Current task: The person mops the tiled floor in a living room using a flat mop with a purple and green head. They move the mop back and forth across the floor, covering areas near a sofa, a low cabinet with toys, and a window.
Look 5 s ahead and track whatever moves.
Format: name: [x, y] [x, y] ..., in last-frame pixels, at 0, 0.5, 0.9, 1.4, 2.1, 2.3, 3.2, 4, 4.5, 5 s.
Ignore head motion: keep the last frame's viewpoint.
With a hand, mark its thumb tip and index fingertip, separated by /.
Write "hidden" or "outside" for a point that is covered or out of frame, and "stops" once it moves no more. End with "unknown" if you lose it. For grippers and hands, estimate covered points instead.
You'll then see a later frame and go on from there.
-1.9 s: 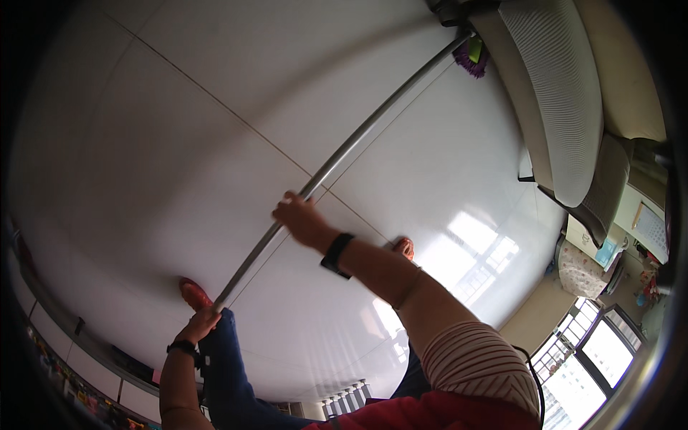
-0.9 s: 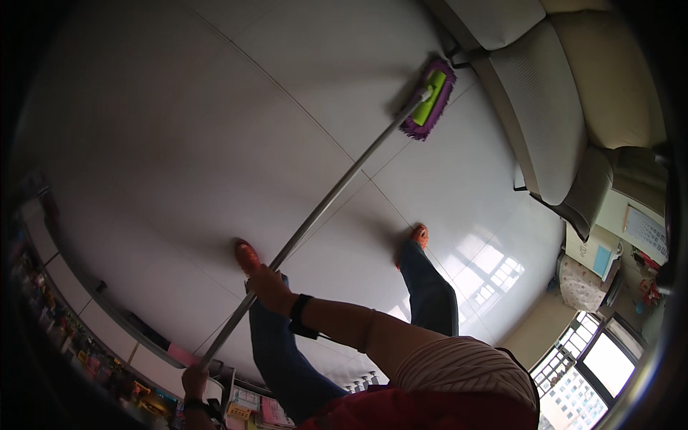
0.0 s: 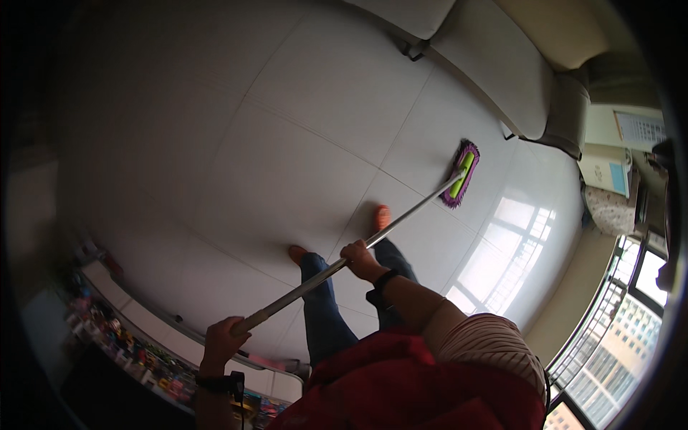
flat mop with purple and green head: [385, 231] [403, 183] [144, 151] [252, 161] [535, 225] [547, 178] [166, 143] [537, 137] [579, 179] [506, 259]
left hand: [249, 337]/[241, 325] [168, 239]/[180, 247] [44, 323]/[50, 325] unknown
right hand: [345, 261]/[343, 259] [358, 192]/[353, 187] [127, 203]/[127, 199] [176, 192]/[174, 185] [469, 181]/[472, 196] [480, 142]/[485, 155] [118, 207]/[121, 197] [474, 131]/[472, 126] [512, 146]/[513, 144] [420, 187]/[422, 194]

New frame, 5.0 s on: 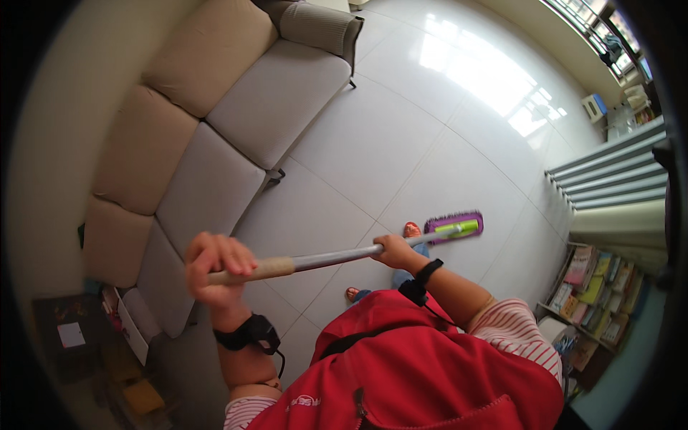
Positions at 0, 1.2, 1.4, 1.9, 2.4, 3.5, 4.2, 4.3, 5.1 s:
flat mop with purple and green head: [411, 241] [242, 191] [276, 207] [440, 330] outside [551, 345] [501, 409] [512, 397] [584, 295]
left hand: [210, 247]/[217, 264] [82, 238]/[91, 253] [95, 232]/[103, 248] [285, 329]/[270, 335] [438, 399]/[423, 400] [624, 349]/[607, 358] [576, 342]/[566, 345] [591, 319]/[577, 323] [587, 312]/[573, 317]
right hand: [372, 255]/[378, 250] [208, 211]/[207, 209] [232, 216]/[231, 214] [405, 296]/[403, 293] [386, 391]/[385, 393] [539, 320]/[539, 317] [484, 374]/[482, 374] [492, 358]/[491, 358] [556, 271]/[555, 270]

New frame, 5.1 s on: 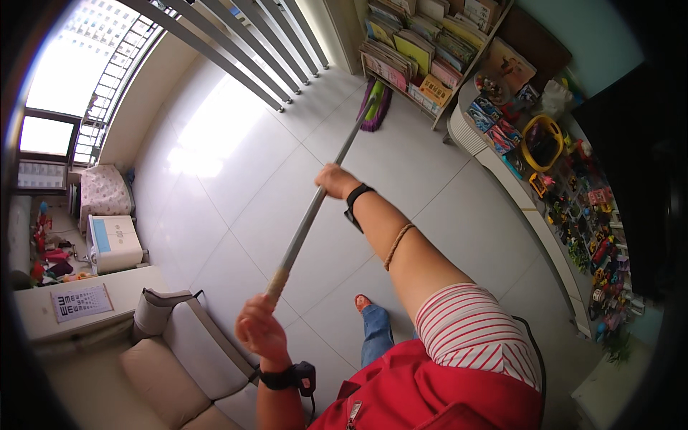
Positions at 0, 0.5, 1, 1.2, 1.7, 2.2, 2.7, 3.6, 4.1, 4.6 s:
flat mop with purple and green head: [340, 158] [359, 176] [322, 279] [353, 280] [422, 265] [523, 328] [418, 346] [418, 312] [535, 387] [485, 410]
left hand: [242, 323]/[262, 329] [193, 331]/[213, 345] [155, 374]/[172, 385] [198, 390]/[214, 396] [225, 386]/[239, 394] [439, 351]/[424, 365] [199, 403]/[215, 405] [187, 425]/outside [496, 403]/[488, 409] outside
right hand: [324, 187]/[323, 189] [324, 196]/[329, 198] [295, 273]/[301, 274] [328, 275]/[329, 277] [371, 260]/[377, 261] [480, 309]/[484, 312] [376, 322]/[379, 323] [359, 321]/[359, 321] [503, 371]/[504, 374] [446, 395]/[448, 395]

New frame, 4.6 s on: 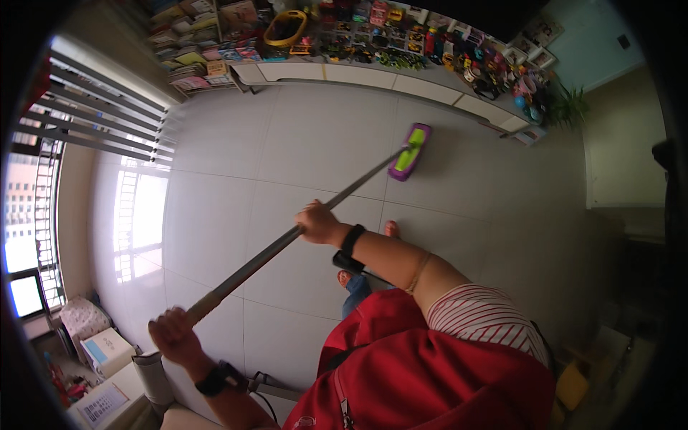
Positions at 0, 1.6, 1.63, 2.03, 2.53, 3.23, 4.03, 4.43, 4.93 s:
flat mop with purple and green head: [338, 199] [372, 268] [369, 270] [386, 225] [414, 196] [471, 219] [470, 195] [495, 192] [508, 168]
left hand: [153, 322]/[170, 335] [307, 385]/[315, 388] [309, 385]/[317, 388] [355, 334]/[359, 338] [368, 298]/[376, 306] [393, 305]/[396, 316] [394, 338]/[403, 352] [474, 322]/[470, 342] [491, 263]/[496, 289]
right hand: [304, 228]/[309, 227] [371, 275]/[374, 276] [368, 278]/[371, 279] [386, 234]/[389, 235] [408, 209]/[411, 211] [445, 235]/[450, 234] [430, 222]/[433, 221] [454, 221]/[458, 218] [467, 186]/[469, 186]

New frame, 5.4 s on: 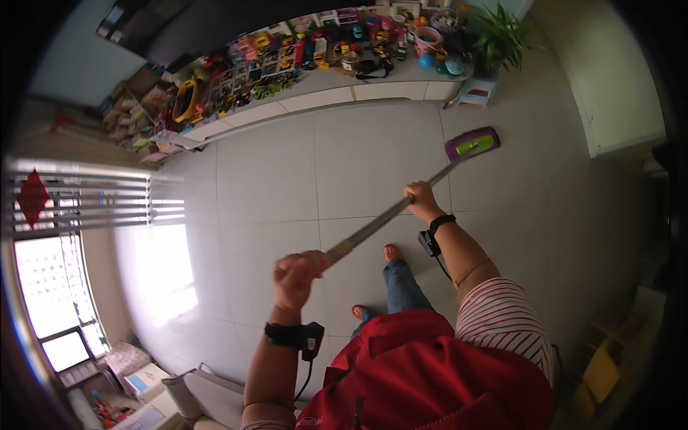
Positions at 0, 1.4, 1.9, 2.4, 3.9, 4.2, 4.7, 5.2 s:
flat mop with purple and green head: [434, 180] [301, 283] [260, 259] [374, 261] [385, 214] [316, 214] [356, 190] [451, 261]
left hand: [296, 264]/[300, 281] [172, 386]/[185, 398] [98, 362]/[103, 363] [231, 338]/[238, 351] [226, 329]/[236, 342] [223, 381]/[238, 392] [147, 317]/[165, 338] [278, 332]/[280, 343]
right hand: [402, 198]/[406, 199] [290, 306]/[293, 305] [228, 290]/[229, 285] [361, 279]/[364, 276] [365, 240]/[369, 239] [305, 251]/[308, 252] [324, 220]/[326, 217] [416, 262]/[422, 262]

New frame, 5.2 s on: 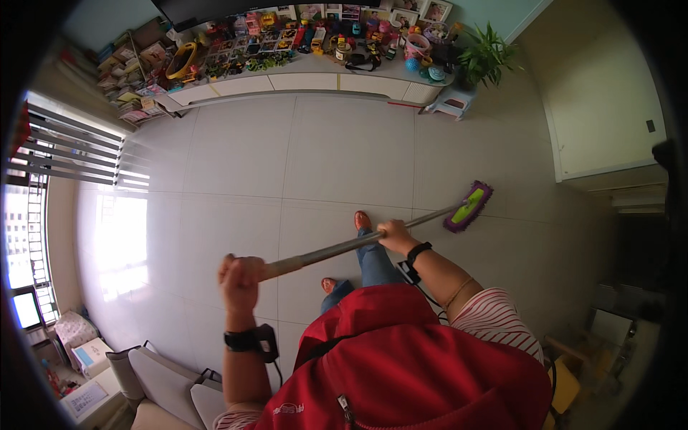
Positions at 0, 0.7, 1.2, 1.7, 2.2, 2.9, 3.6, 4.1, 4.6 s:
flat mop with purple and green head: [414, 223] [347, 150] [347, 159] [369, 137] [393, 127] [394, 190] [466, 184] [487, 233] [343, 320]
left hand: [237, 261]/[236, 276] [229, 316]/[243, 334] [217, 342]/[241, 361] [197, 269]/[218, 301] [205, 184]/[211, 214] [196, 357]/[211, 362] [310, 167]/[316, 183] [368, 260]/[364, 269] outside
right hand: [377, 234]/[383, 235] [322, 197]/[325, 197] [325, 207]/[325, 208] [333, 183]/[335, 182] [353, 161]/[355, 161] [356, 226]/[358, 225] [426, 202]/[431, 204] [445, 239]/[450, 241] [312, 344]/[311, 343]

